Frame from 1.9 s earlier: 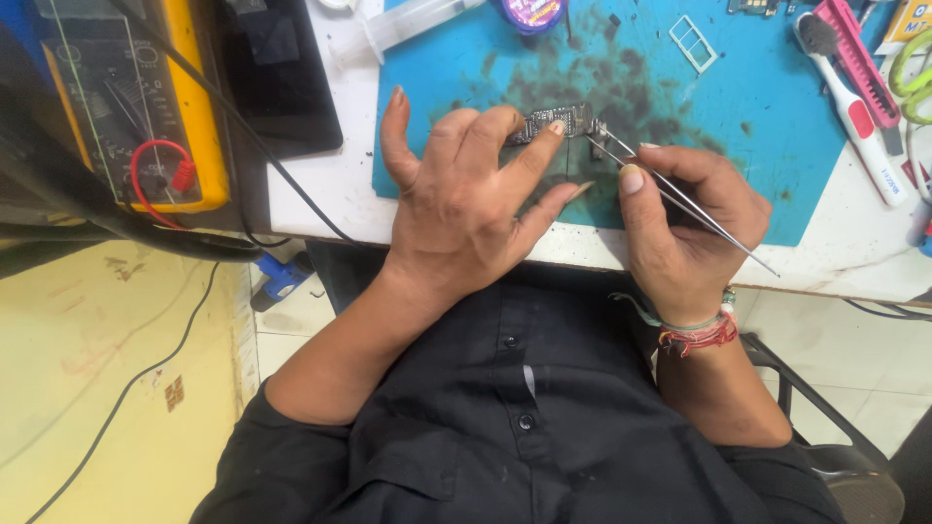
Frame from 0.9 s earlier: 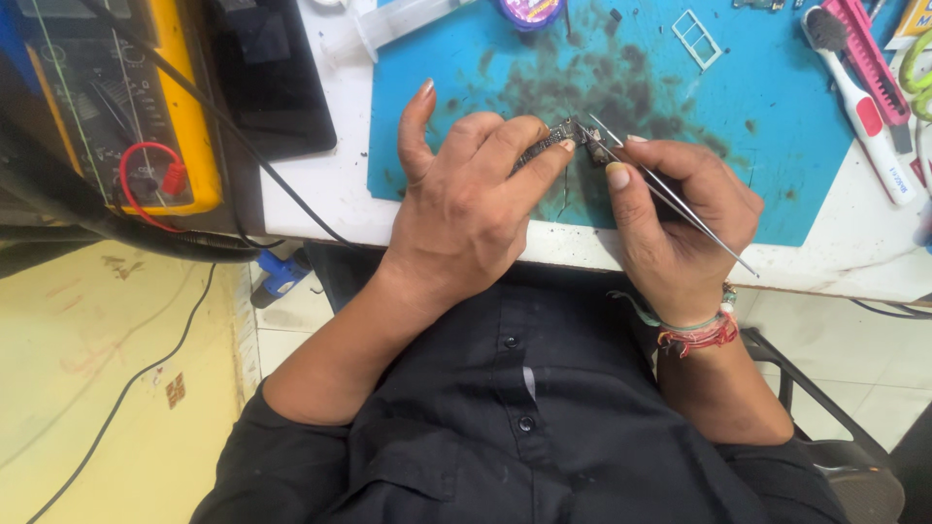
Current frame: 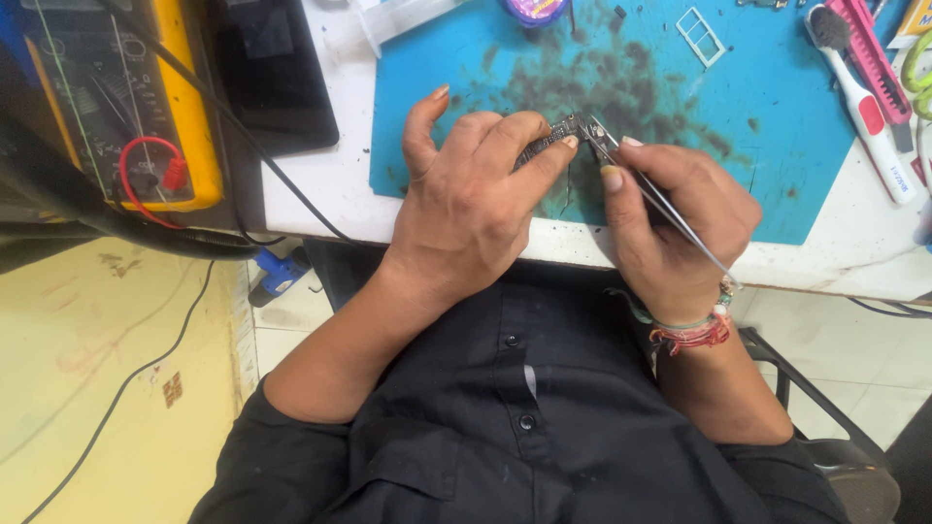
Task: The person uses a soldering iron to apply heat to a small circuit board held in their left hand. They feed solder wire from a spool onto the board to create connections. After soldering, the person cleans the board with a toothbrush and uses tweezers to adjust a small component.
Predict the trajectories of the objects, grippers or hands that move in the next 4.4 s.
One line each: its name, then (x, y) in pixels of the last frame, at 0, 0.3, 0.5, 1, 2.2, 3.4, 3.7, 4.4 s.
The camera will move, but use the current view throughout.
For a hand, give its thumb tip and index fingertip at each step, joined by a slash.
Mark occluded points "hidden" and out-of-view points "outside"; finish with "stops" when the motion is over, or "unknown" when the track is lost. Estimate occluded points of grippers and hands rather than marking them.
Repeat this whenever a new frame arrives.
metal tweezers: (658, 199) (645, 205) (646, 207) (664, 207) (667, 210) (645, 217) stops

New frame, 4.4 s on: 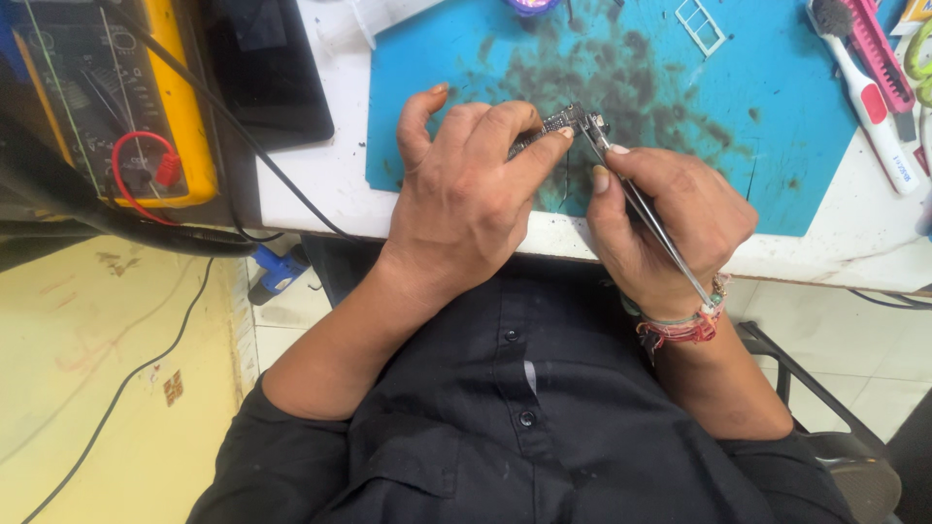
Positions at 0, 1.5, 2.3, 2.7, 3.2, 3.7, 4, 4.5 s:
metal tweezers: (645, 211) (665, 208) (661, 208) (660, 209) (700, 179) (707, 191) (692, 190) (699, 180)
right hand: (602, 169)/(618, 154) (623, 164)/(638, 154) (621, 164)/(636, 154) (623, 163)/(638, 155) (658, 145)/(681, 123) (648, 156)/(671, 159) (635, 150)/(654, 158) (638, 144)/(656, 152)

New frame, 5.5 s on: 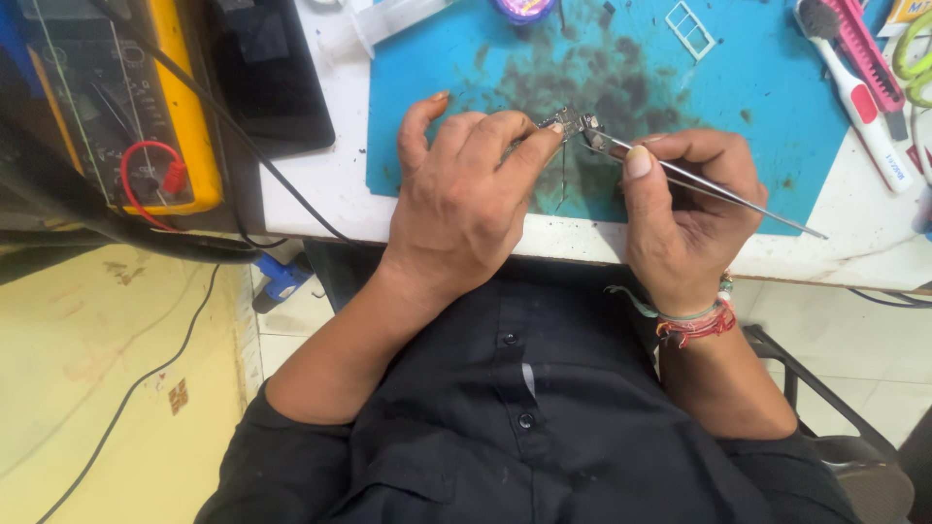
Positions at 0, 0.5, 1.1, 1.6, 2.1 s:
small phone circuit board: (556, 124) (556, 109) (551, 99) (568, 87) (557, 122)
left hand: (531, 159)/(556, 130) (501, 139)/(545, 96) (517, 109)/(546, 77) (500, 123)/(549, 80) (533, 155)/(533, 108)
right hand: (641, 151)/(657, 156) (676, 160)/(695, 151) (659, 156)/(676, 147) (680, 161)/(699, 144) (645, 154)/(661, 148)

